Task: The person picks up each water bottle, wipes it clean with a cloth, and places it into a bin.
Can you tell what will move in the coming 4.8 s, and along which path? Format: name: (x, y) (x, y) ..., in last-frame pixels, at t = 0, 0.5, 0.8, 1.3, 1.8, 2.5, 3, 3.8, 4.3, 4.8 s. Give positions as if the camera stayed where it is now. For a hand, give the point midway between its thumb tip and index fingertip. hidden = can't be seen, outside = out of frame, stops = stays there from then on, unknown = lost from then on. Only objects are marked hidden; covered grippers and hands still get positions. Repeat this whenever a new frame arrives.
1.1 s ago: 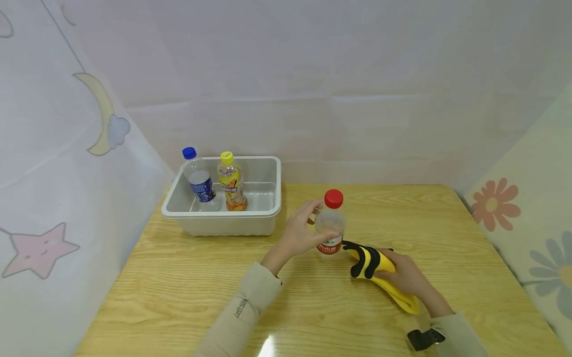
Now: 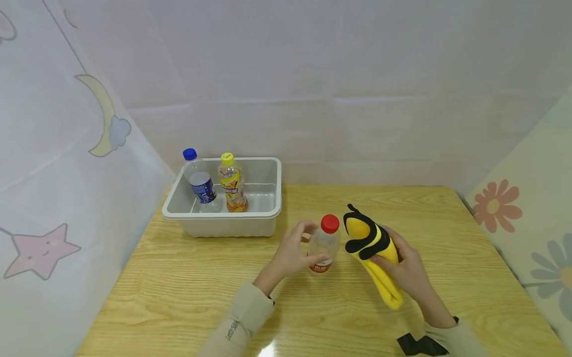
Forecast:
yellow cloth with black trim: (373, 253) (365, 253) (358, 253) (353, 253) (351, 253) (347, 263) (343, 271) (343, 274) (344, 276) (352, 261)
right hand: (381, 243) (372, 241) (363, 241) (355, 241) (351, 241) (348, 249) (346, 255) (347, 262) (349, 265) (359, 254)

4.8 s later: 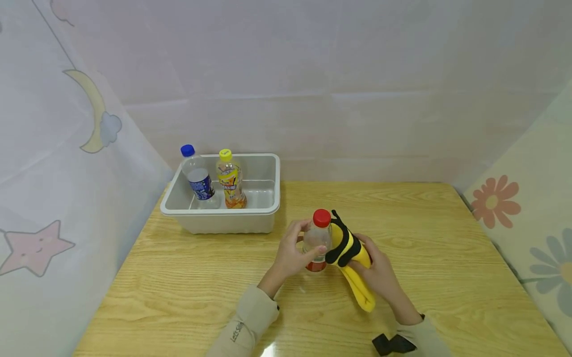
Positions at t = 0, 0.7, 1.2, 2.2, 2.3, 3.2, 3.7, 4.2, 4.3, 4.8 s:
yellow cloth with black trim: (350, 258) (351, 243) (346, 247) (343, 260) (341, 262) (339, 270) stops
left hand: (327, 236) (323, 236) (323, 236) (323, 237) (323, 237) (324, 237) (318, 238) (316, 237) stops
right hand: (357, 250) (357, 234) (347, 234) (344, 245) (344, 247) (341, 254) stops

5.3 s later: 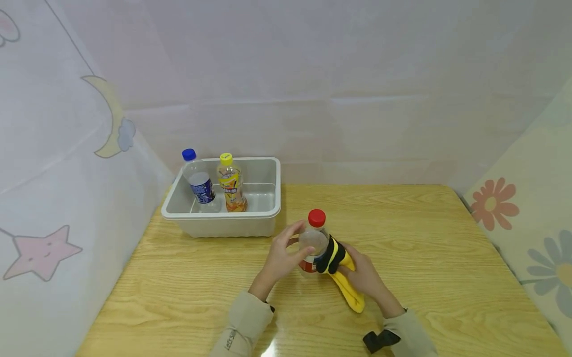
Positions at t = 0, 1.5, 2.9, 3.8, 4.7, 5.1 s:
yellow cloth with black trim: (339, 269) (347, 245) (341, 260) (337, 271) (342, 278) (345, 281)
right hand: (343, 256) (350, 235) (341, 246) (337, 254) (343, 265) (347, 269)

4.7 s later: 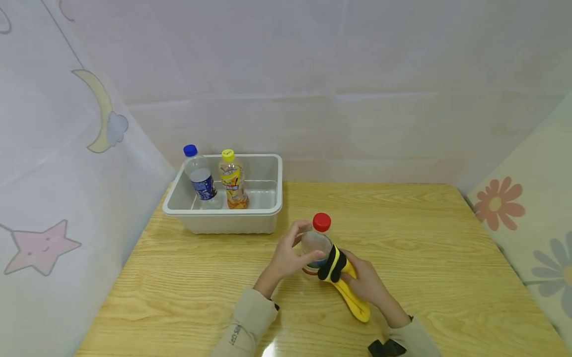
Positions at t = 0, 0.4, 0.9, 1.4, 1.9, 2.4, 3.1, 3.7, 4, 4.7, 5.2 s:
yellow cloth with black trim: (343, 277) (346, 280) (352, 272) (361, 255) (353, 249) (346, 252) (344, 257) (340, 265) (339, 269) (341, 274) (346, 273)
right hand: (344, 264) (348, 267) (358, 263) (368, 247) (358, 239) (348, 240) (346, 243) (344, 250) (342, 253) (344, 258) (349, 260)

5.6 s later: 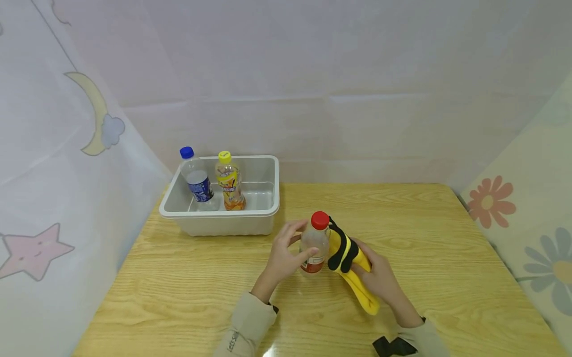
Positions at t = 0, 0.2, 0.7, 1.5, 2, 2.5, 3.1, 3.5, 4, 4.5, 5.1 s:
yellow cloth with black trim: (351, 263) (353, 259) (354, 246) (343, 242) (341, 245) (341, 254) (337, 267) (345, 261) (377, 254) (382, 264) (383, 262)
right hand: (356, 253) (359, 250) (360, 237) (344, 231) (342, 234) (343, 238) (339, 250) (349, 249) (386, 253) (382, 265) (378, 265)

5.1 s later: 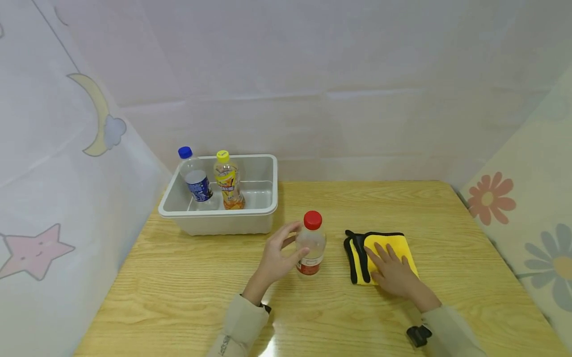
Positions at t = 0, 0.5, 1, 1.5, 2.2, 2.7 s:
clear water bottle with red cap: (310, 245) (296, 247) (272, 244) (258, 242) (240, 229) (225, 200)
left hand: (311, 238) (294, 240) (269, 237) (254, 235) (233, 223) (216, 194)
right hand: (376, 263) (369, 259) (333, 233) (305, 218) (281, 206) (277, 208)

